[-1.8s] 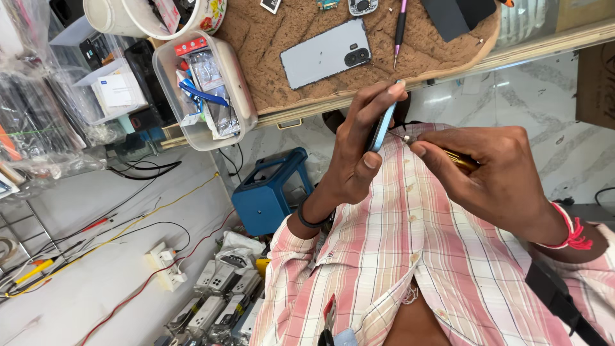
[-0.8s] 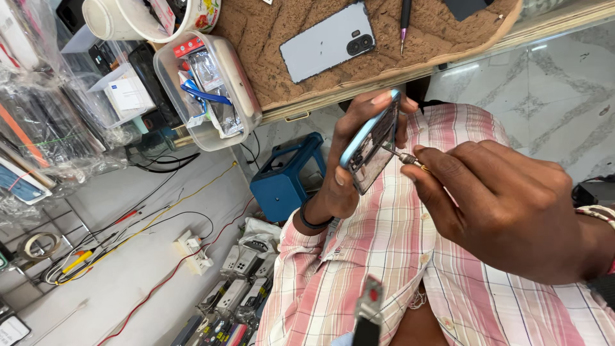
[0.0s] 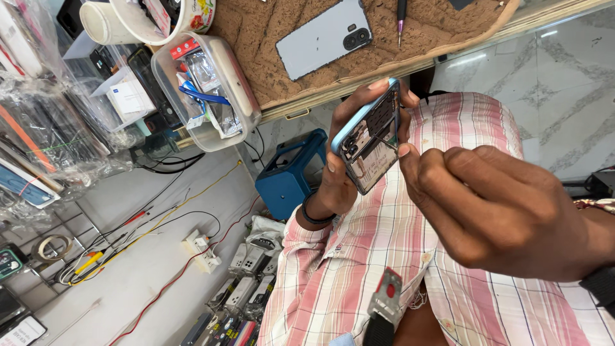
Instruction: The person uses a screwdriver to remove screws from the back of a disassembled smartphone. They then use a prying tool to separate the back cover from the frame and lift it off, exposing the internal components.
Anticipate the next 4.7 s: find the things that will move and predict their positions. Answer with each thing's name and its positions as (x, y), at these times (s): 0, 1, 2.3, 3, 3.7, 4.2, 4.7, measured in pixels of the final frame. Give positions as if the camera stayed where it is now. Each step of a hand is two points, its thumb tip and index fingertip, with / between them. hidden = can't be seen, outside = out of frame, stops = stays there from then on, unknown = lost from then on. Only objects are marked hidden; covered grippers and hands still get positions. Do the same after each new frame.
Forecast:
opened blue smartphone: (369, 137) (364, 150) (236, 200) (221, 210) (227, 201) stops
gold screwdriver: (398, 152) (502, 123) (305, 223) (296, 216) (297, 209) (300, 209) (308, 204)
left hand: (324, 156)/(376, 92) (303, 134)/(366, 75) (198, 216)/(256, 154) (188, 223)/(236, 166) (193, 215)/(244, 158) (197, 216)/(245, 161) (200, 212)/(246, 158)
right hand: (422, 167)/(414, 149) (465, 132)/(489, 110) (310, 202)/(281, 192) (291, 179)/(265, 189) (282, 178)/(272, 181) (284, 178)/(275, 179) (293, 172)/(283, 177)

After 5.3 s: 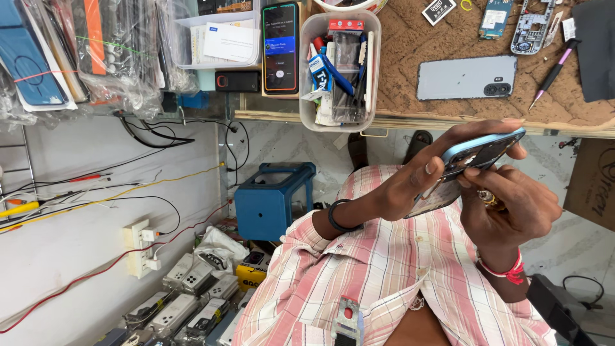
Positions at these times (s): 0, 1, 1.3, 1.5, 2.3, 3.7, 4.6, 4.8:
opened blue smartphone: (465, 167) (471, 163) (470, 162) (471, 163) (490, 176) (369, 130) (445, 125) (444, 124)
gold screwdriver: (488, 198) (495, 189) (494, 188) (497, 189) (518, 189) outside outside outside
left hand: (432, 162)/(497, 133) (440, 156)/(500, 130) (441, 153)/(499, 128) (442, 154)/(500, 128) (462, 145)/(537, 114) (326, 110)/(366, 72) (269, 90)/(247, 70) (271, 93)/(262, 77)
right hand: (463, 168)/(478, 167) (463, 167)/(483, 163) (464, 167)/(483, 164) (466, 167)/(484, 163) (498, 171)/(523, 178) outside (464, 138)/(446, 121) (464, 140)/(446, 123)

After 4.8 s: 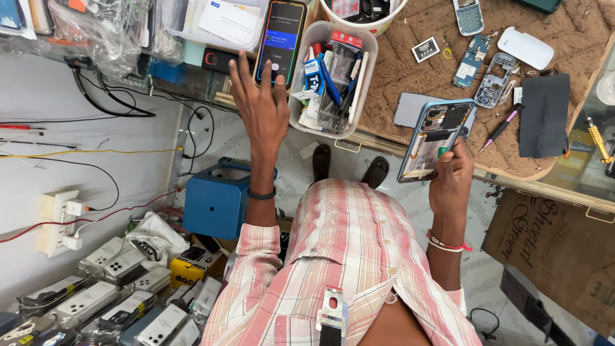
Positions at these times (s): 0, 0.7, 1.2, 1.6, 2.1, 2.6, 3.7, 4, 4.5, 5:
opened blue smartphone: (435, 140) (446, 142) (443, 141) (446, 140) (452, 141) (449, 136) (466, 147) (482, 157) (502, 152) (492, 157)
black smartphone: (281, 43) (281, 43) (281, 43) (281, 43) (280, 44) (287, 48) (303, 255) (356, 265) (454, 309) outside
left hand: (280, 79)/(273, 63) (282, 81)/(286, 69) (278, 80)/(288, 71) (286, 70)/(265, 45) (269, 46)/(257, 49) (266, 47)/(275, 53) (285, 271)/(277, 265) (349, 279)/(327, 274) (462, 330)/(462, 304) (479, 322)/(551, 323)
right hand: (452, 155)/(434, 141) (456, 150)/(446, 142) (449, 149)/(443, 143) (447, 148)/(446, 141) (452, 148)/(451, 143) (450, 143)/(448, 138) (472, 151)/(468, 146) (482, 164)/(480, 157) (505, 159)/(502, 147) (497, 165)/(493, 151)

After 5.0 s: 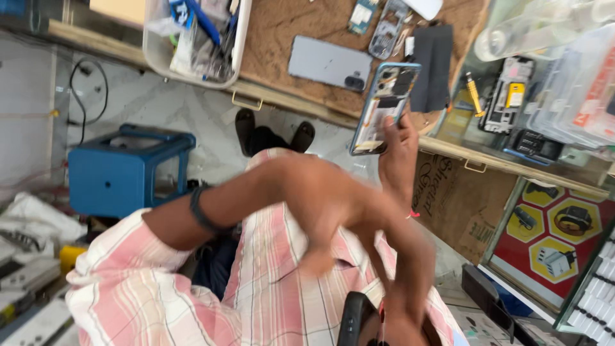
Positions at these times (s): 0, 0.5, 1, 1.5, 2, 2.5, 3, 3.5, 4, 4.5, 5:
opened blue smartphone: (384, 109) (359, 107) (356, 100) (363, 81) (366, 96) (365, 99) (358, 99) (366, 105) (370, 104) (372, 104) (378, 104)
purple and black screwdriver: (403, 66) (403, 66) (401, 66) (433, 102) (423, 114) (424, 115) (412, 117) (425, 130) (420, 127) (421, 128) (425, 129)
left hand: (323, 305)/(407, 290) (340, 61)/(382, 70) (337, 47)/(389, 53) (341, 32)/(396, 37) (346, 49)/(400, 59) (355, 55)/(402, 79) (358, 53)/(391, 65) (374, 68)/(405, 45) (376, 67)/(408, 41) (381, 69)/(413, 41) (386, 67)/(420, 44)
right hand: (389, 117)/(386, 103) (377, 114)/(362, 115) (393, 69)/(402, 76) (437, 99)/(472, 94) (426, 107)/(459, 115) (424, 109)/(459, 116) (402, 111)/(432, 114) (418, 110)/(451, 100) (410, 117)/(426, 124) (412, 119)/(429, 125) (417, 122)/(433, 127)

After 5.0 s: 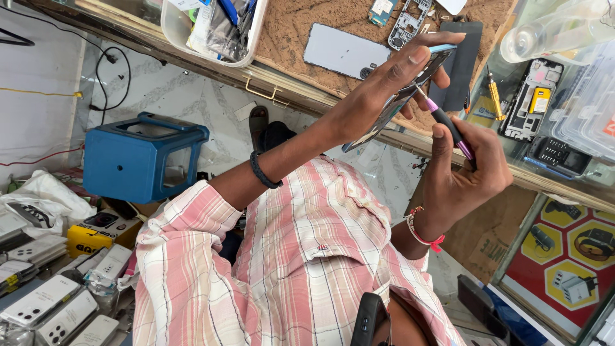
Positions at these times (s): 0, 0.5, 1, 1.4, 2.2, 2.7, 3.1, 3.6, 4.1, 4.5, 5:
opened blue smartphone: (400, 98) (403, 97) (419, 97) (407, 80) (375, 1) outside outside (330, 44) (344, 58) (354, 56) (367, 73)
purple and black screwdriver: (447, 124) (449, 128) (457, 135) (451, 123) (393, 82) (384, 84) (387, 88) (385, 68) (404, 94) (420, 108) (425, 128)
left hand: (411, 59)/(448, 42) (413, 54)/(454, 42) (441, 50)/(479, 50) (435, 40)/(477, 32) outside outside outside outside outside outside/(434, 8) outside/(446, 25)
right hand: (438, 120)/(455, 127) (432, 122)/(458, 130) (452, 129)/(471, 138) (448, 111)/(463, 122) (383, 75)/(403, 68) (375, 72)/(392, 77) (371, 78)/(408, 77) (372, 49)/(442, 45) (387, 80)/(459, 83) (417, 91)/(445, 103) (421, 115)/(455, 126)

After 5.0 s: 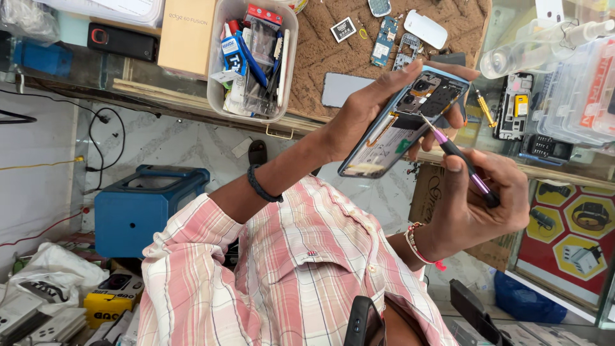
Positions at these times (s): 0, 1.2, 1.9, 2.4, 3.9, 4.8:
opened blue smartphone: (405, 123) (436, 173) (433, 169) (462, 121) (444, 114) (449, 107)
purple and black screwdriver: (458, 160) (500, 219) (481, 210) (469, 196) (445, 188) (447, 186)
left hand: (410, 62)/(465, 79) (431, 98)/(500, 132) (434, 106)/(489, 133) (427, 142)/(472, 107) (432, 128)/(461, 102) (428, 125)/(461, 93)
right hand: (456, 152)/(481, 155) (507, 220)/(533, 236) (476, 213)/(502, 230) (461, 182)/(473, 174) (434, 175)/(459, 171) (431, 166)/(458, 166)

